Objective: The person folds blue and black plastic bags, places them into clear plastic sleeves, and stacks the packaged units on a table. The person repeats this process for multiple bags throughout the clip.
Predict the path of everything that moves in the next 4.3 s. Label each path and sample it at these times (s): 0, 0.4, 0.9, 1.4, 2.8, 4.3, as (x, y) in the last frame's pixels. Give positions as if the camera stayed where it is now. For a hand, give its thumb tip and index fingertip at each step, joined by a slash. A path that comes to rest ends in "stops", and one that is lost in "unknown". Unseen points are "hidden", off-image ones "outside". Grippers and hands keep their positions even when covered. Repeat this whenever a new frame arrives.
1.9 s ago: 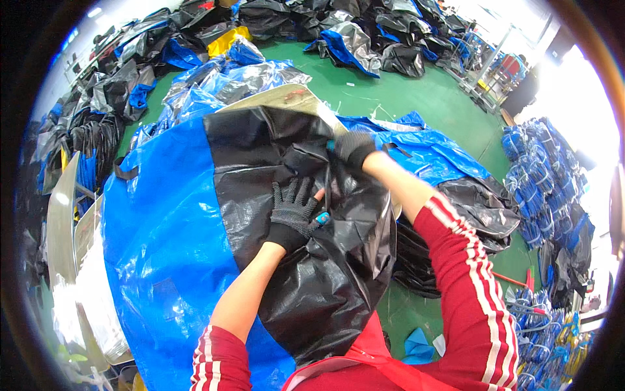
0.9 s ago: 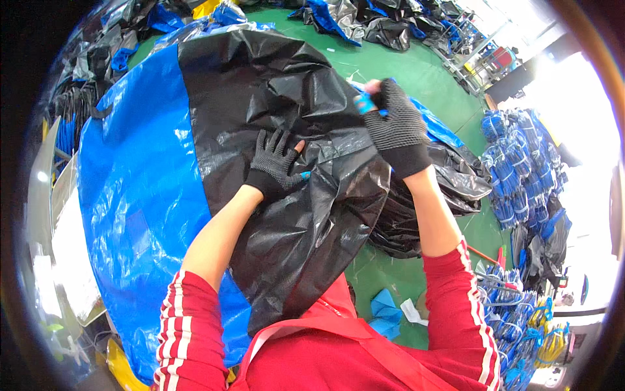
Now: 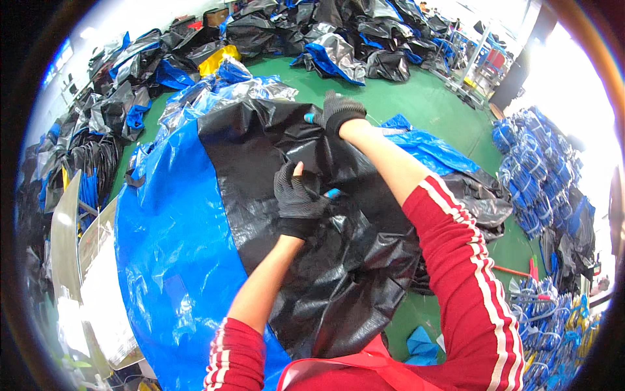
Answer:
blue and black plastic bag: (244, 235) (242, 233) (250, 245) (256, 256) (205, 242) (252, 260)
left hand: (332, 190)/(305, 160) (354, 212)/(339, 175) (331, 225)/(325, 208) (359, 287)/(361, 263) (283, 279)/(267, 243) (146, 351)/(143, 345)
right hand: (317, 112)/(328, 104) (301, 167)/(293, 153) (391, 246)/(407, 237) (401, 263)/(413, 239) (227, 98)/(230, 86) (323, 288)/(310, 292)

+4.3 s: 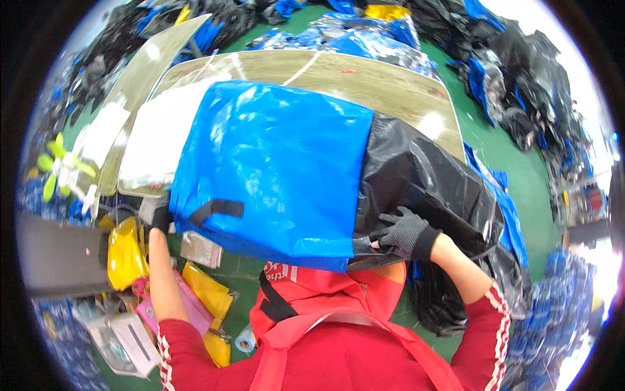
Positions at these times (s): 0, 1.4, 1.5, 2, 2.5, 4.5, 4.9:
blue and black plastic bag: (347, 186) (384, 176) (380, 173) (396, 184) (382, 187) (376, 199) (395, 218)
left hand: (168, 194)/(169, 187) (421, 220)/(435, 195) (416, 219)/(431, 196) (450, 214)/(459, 183) (440, 225)/(458, 204) (406, 195)/(427, 183) (419, 209)/(440, 194)
right hand: (387, 251)/(374, 247) (493, 186)/(489, 190) (513, 182)/(518, 175) (466, 223)/(463, 227) (472, 221)/(468, 226) (435, 221)/(427, 222) (470, 265)/(453, 271)

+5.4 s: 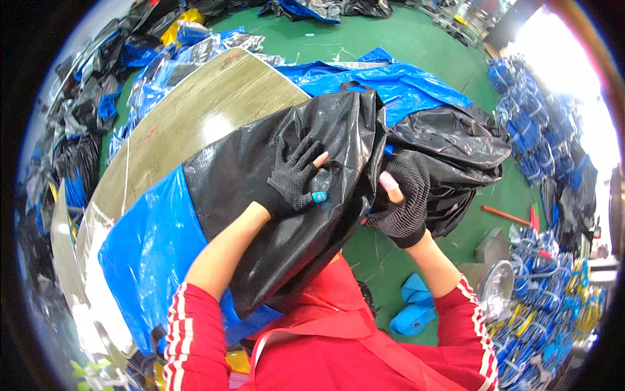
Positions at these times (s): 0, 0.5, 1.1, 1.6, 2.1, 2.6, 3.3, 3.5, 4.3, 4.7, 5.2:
blue and black plastic bag: (229, 205) (242, 206) (225, 229) (205, 239) (220, 227) (224, 227) (225, 216) (225, 209) (203, 211) (223, 204) (236, 202)
left hand: (326, 193)/(326, 152) (308, 183)/(315, 156) (179, 329)/(177, 312) (135, 338)/(136, 337) (126, 305)/(121, 303) (115, 269)/(97, 255) (278, 202)/(260, 164) (282, 204)/(260, 161) (273, 204)/(267, 174) (268, 183)/(242, 150) (230, 111)/(250, 114)
right hand: (353, 214)/(360, 185) (306, 129)/(309, 118) (293, 131)/(301, 123) (301, 124)/(309, 118) (290, 129)/(302, 127) (280, 142)/(294, 125) (317, 128)/(328, 108) (331, 127)/(333, 123) (258, 160)/(268, 158) (328, 136)/(332, 130) (335, 147)/(322, 147)

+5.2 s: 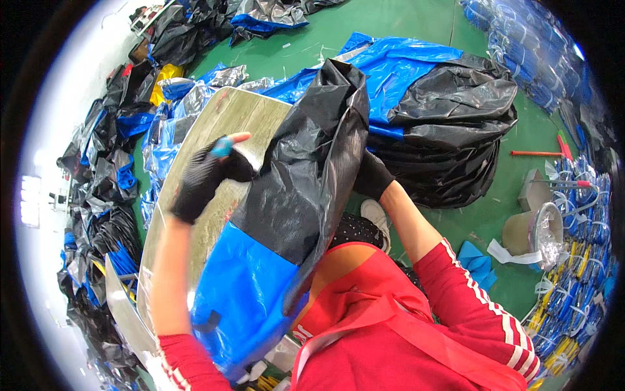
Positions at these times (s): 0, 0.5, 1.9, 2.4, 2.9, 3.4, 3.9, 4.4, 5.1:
blue and black plastic bag: (273, 230) (287, 216) (288, 226) (279, 250) (272, 252) (271, 240) (266, 236) (256, 242) (258, 273)
left hand: (234, 160)/(255, 153) (304, 179)/(281, 161) (348, 180)/(343, 153) (223, 353)/(230, 348) (227, 362)/(222, 360) (260, 240)/(238, 219) (316, 214)/(281, 177) (320, 192)/(280, 168) (268, 246)/(238, 229)
right hand: (346, 149)/(334, 153) (305, 157)/(302, 155) (303, 134)/(308, 118) (307, 129)/(311, 122) (307, 127)/(314, 115) (301, 130)/(313, 117) (306, 137)/(299, 127) (286, 178)/(276, 159) (248, 234)/(240, 210)

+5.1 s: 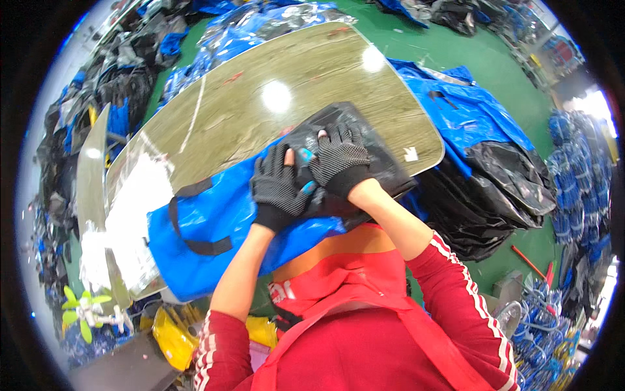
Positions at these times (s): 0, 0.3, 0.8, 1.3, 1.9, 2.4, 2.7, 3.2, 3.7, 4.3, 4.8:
blue and black plastic bag: (283, 205) (277, 206) (269, 211) (324, 171) (322, 173) (351, 215) (331, 167) (312, 180) (316, 180) (320, 156) (334, 175)
clear plastic sleeve: hidden hidden hidden hidden hidden hidden hidden (138, 229) (142, 213) (203, 186) (203, 189)
left hand: (309, 186)/(290, 150) (197, 231)/(175, 218) (171, 263)/(181, 256) (337, 123)/(323, 119) (334, 145)/(339, 120) (298, 181)/(308, 167) (263, 211)/(272, 183) (173, 200)/(171, 201) (191, 177)/(181, 166) (225, 176)/(214, 177) (249, 209)/(243, 204)
right hand: (303, 162)/(309, 134) (271, 184)/(276, 145) (245, 202)/(236, 181) (281, 224)/(273, 205) (346, 177)/(353, 134) (397, 207)/(385, 192) (385, 172)/(380, 155) (355, 181)/(344, 166) (361, 184)/(349, 165) (371, 144)/(359, 126) (377, 156)/(367, 143)

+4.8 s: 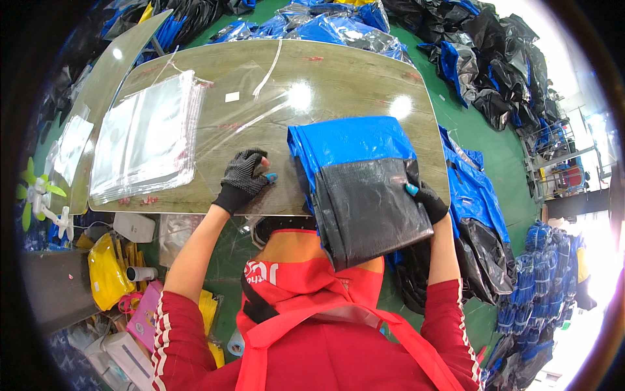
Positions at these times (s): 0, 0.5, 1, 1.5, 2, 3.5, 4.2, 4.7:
blue and black plastic bag: (361, 186) (355, 216) (357, 216) (284, 238) (283, 239) (360, 242) (361, 242) (305, 245)
clear plastic sleeve: (244, 132) (250, 133) (265, 139) (272, 124) (325, 124) (312, 126) (314, 126) (331, 133)
left hand: (268, 177)/(264, 169) (270, 171)/(267, 166) (267, 154)/(266, 156) (260, 185)/(265, 170) (250, 191)/(245, 168) (302, 173)/(301, 168) (307, 154)/(304, 154) (292, 184)/(291, 177)
right hand: (408, 187)/(398, 173) (403, 218)/(392, 202) (401, 217)/(395, 199) (348, 155)/(341, 162) (361, 178)/(354, 182) (403, 250)/(395, 245) (402, 244)/(395, 239) (372, 167)/(365, 177)

